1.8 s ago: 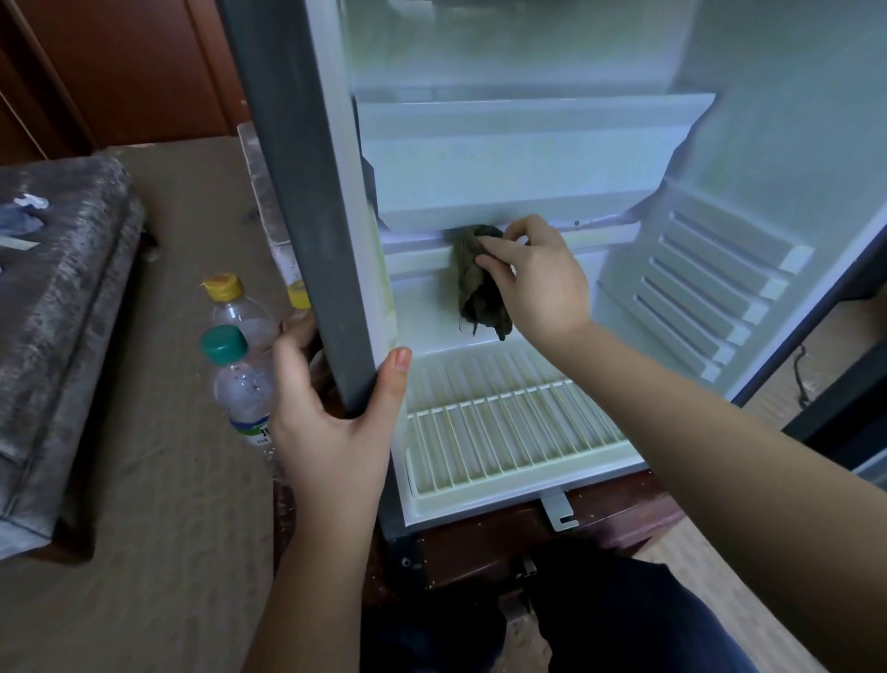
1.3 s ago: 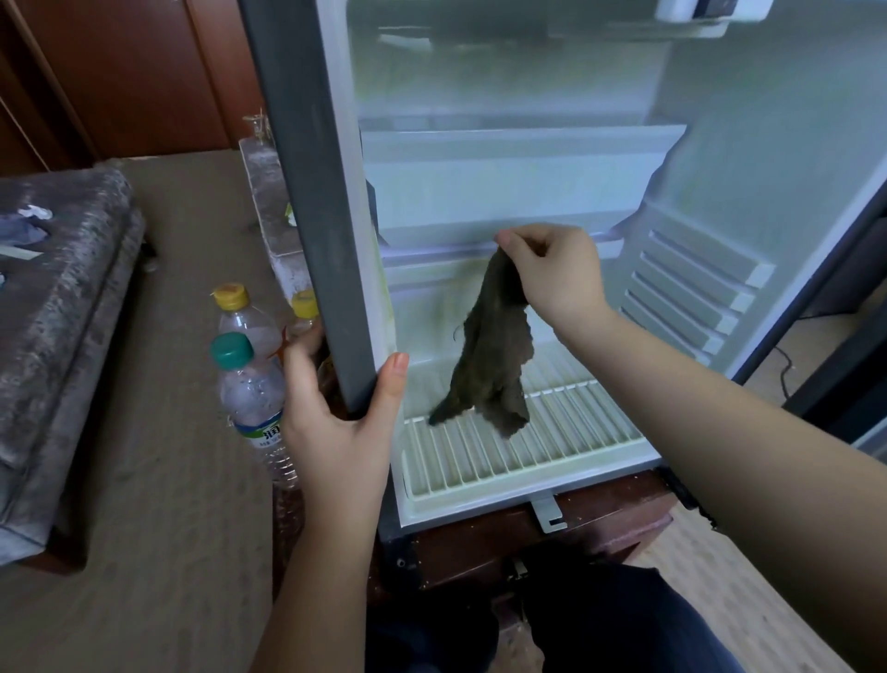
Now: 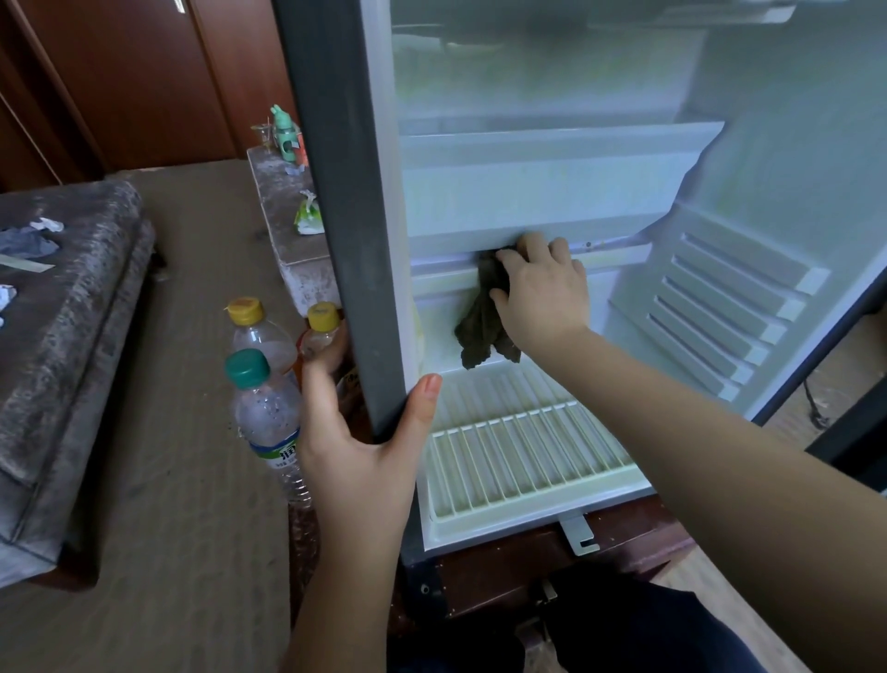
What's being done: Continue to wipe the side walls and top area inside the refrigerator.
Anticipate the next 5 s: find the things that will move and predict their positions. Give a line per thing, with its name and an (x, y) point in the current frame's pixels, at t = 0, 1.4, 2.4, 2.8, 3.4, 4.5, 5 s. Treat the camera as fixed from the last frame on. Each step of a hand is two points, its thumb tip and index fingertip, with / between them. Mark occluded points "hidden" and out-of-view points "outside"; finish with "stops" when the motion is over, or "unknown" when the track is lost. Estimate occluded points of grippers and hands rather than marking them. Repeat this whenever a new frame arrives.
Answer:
dark cleaning cloth: (485, 312) (433, 290) (447, 303) (445, 321) (550, 309) (614, 296) (606, 297)
right hand: (503, 284)/(508, 262) (432, 299)/(405, 264) (454, 303)/(448, 283) (440, 290)/(436, 263) (554, 280)/(561, 254) (649, 265)/(648, 263) (642, 272)/(631, 249)

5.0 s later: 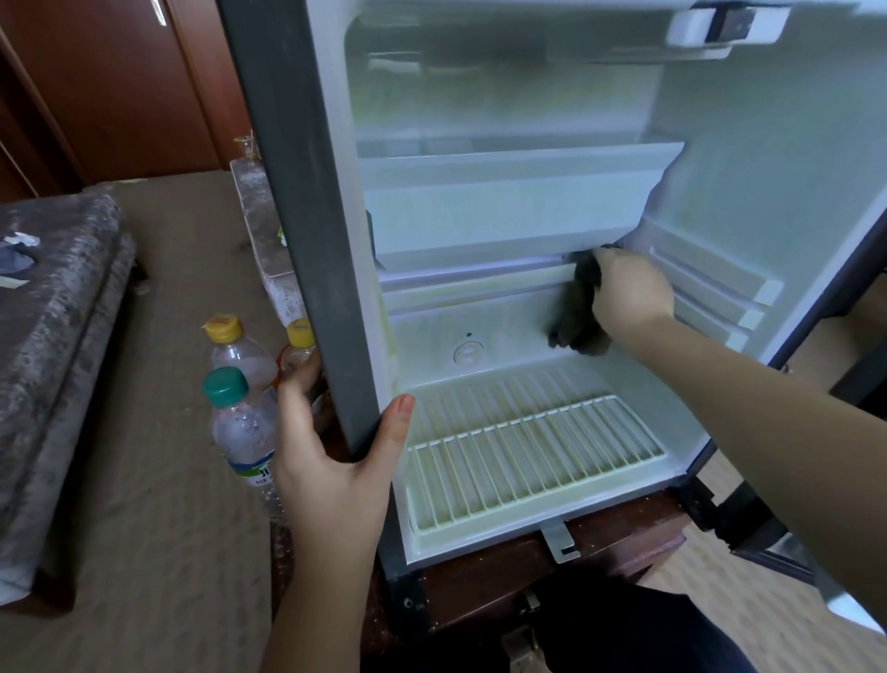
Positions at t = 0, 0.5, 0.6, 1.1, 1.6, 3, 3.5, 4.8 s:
dark cleaning cloth: (581, 308) (588, 328) (591, 336) (583, 302) (585, 305) (570, 337) (422, 372) (454, 439)
left hand: (402, 401)/(334, 355) (404, 402)/(331, 353) (402, 400)/(331, 352) (400, 400)/(332, 354) (400, 400)/(331, 348) (384, 411)/(334, 353) (386, 411)/(332, 362) (380, 487)/(365, 472)
right hand: (614, 283)/(604, 261) (624, 294)/(619, 282) (617, 300)/(626, 281) (611, 284)/(608, 259) (632, 287)/(620, 259) (591, 310)/(594, 310) (414, 317)/(420, 323) (495, 451)/(487, 460)

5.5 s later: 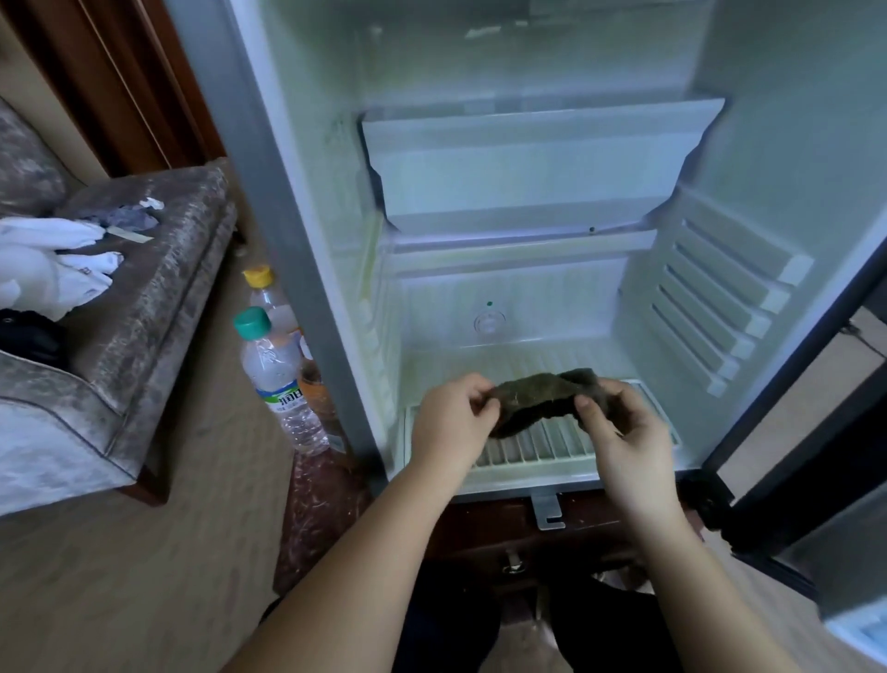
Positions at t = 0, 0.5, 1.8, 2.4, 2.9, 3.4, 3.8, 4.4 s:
dark cleaning cloth: (543, 397) (525, 399) (557, 389) (572, 339) (549, 407) (549, 405) (555, 405) (525, 358)
left hand: (494, 396)/(496, 388) (470, 350)/(472, 375) (470, 339)/(478, 343) (483, 317)/(483, 311) (472, 377)/(474, 378) (486, 418)/(496, 399) (500, 369)/(512, 364) (537, 366)/(533, 341)
right hand: (578, 398)/(577, 387) (622, 411)/(603, 373) (642, 388)/(633, 350) (663, 338)/(653, 316) (619, 400)/(623, 389) (587, 441)/(595, 415) (622, 411)/(614, 406) (552, 384)/(544, 371)

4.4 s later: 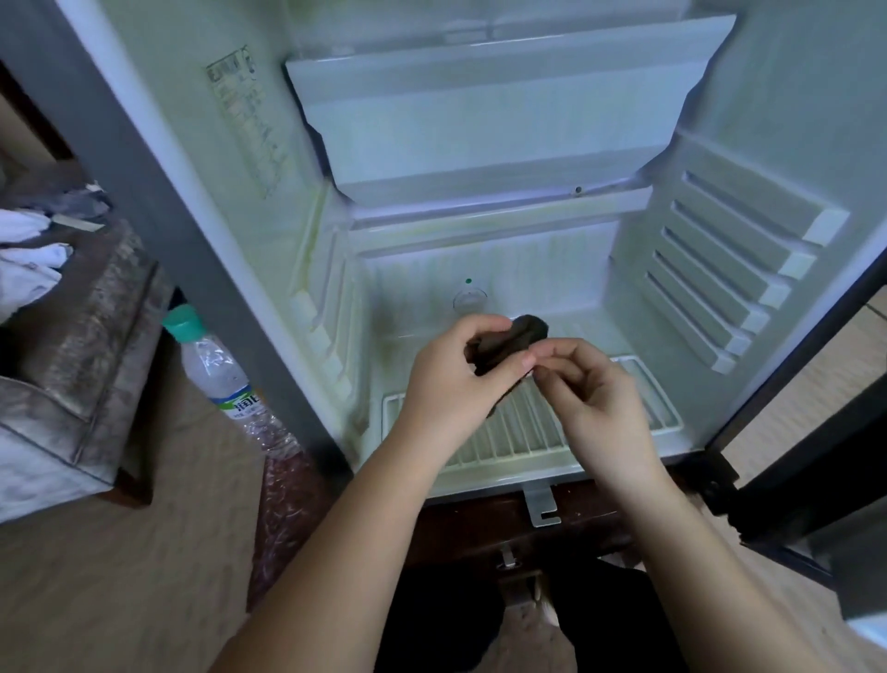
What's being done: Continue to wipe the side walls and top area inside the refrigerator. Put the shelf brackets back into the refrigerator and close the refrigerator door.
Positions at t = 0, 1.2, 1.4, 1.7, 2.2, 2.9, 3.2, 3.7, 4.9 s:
dark cleaning cloth: (506, 344) (356, 427) (484, 486) (645, 453) (625, 409) (634, 354) (569, 330) (576, 343) (576, 343)
white wire shelf: (524, 423) (524, 423) (524, 423) (524, 423) (528, 411) (528, 435) (514, 433) (545, 417) (592, 327)
left hand: (520, 352)/(514, 323) (233, 280)/(189, 217) (240, 442)/(249, 409) (541, 449)/(510, 387) (552, 464)/(512, 365) (546, 490)/(553, 371) (540, 483)/(546, 369) (556, 473)/(558, 357) (574, 384)/(599, 249)
right hand: (538, 371)/(528, 358) (379, 449)/(321, 365) (510, 500)/(466, 448) (651, 480)/(661, 422) (633, 419)/(646, 375) (639, 362)/(662, 322) (564, 349)/(594, 316) (585, 415)/(583, 352) (745, 313)/(670, 235)

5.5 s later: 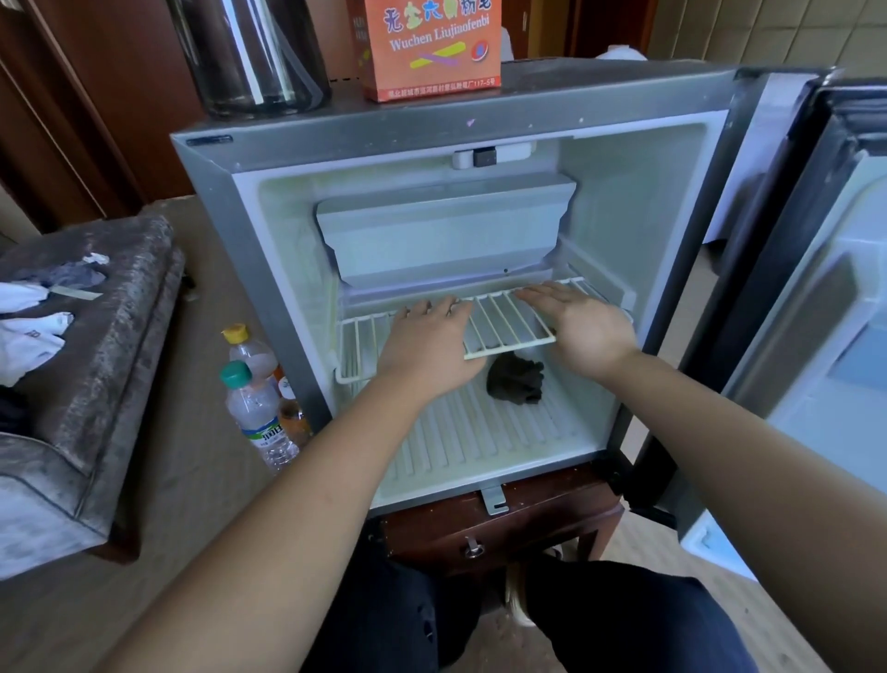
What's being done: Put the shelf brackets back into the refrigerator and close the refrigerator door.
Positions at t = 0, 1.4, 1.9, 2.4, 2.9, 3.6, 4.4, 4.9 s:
white wire shelf: (482, 327) (473, 321) (474, 322) (458, 318) (461, 313) (461, 311) (472, 311) (472, 310)
left hand: (488, 348)/(470, 295) (456, 207)/(402, 189) (441, 312)/(404, 313) (427, 307)/(406, 323) (418, 302)/(403, 320) (423, 295)/(404, 304) (435, 188)/(392, 179) (453, 259)/(425, 217)
right hand: (563, 323)/(518, 279) (556, 316)/(518, 267) (487, 265)/(497, 229) (429, 186)/(460, 191) (421, 191)/(457, 195) (421, 192)/(455, 194) (513, 271)/(518, 286) (513, 275)/(516, 279)

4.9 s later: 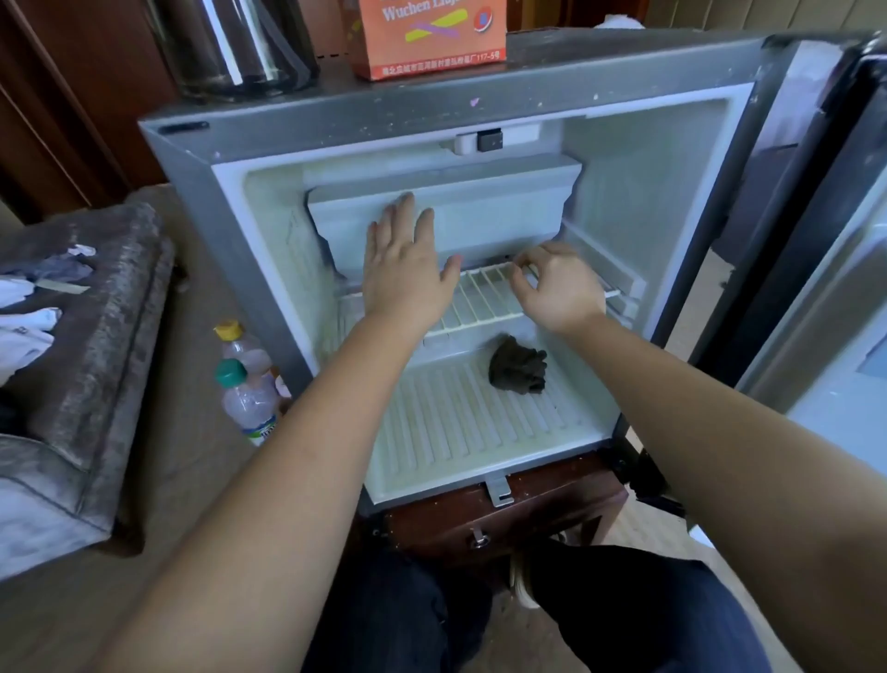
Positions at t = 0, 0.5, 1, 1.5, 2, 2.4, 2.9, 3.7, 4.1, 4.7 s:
dark cleaning cloth: (517, 366) (507, 365) (485, 390) (400, 460) (574, 428) (402, 501) (472, 528) outside (456, 425) (389, 239)
left hand: (454, 249)/(423, 204) (460, 324)/(423, 301) (459, 322)/(422, 302) (462, 327)/(424, 302) (458, 332)/(422, 308) (440, 382)/(433, 311) (492, 580)/(469, 461) outside/(414, 642) (441, 426)/(432, 400) (353, 272)/(334, 237)
right hand: (517, 263)/(519, 268) (506, 373)/(520, 341) (490, 395)/(503, 372) (405, 476)/(389, 437) (582, 463)/(589, 417) (416, 510)/(411, 486) (486, 528)/(473, 539) outside/(471, 638) (485, 428)/(475, 398) (424, 257)/(448, 233)

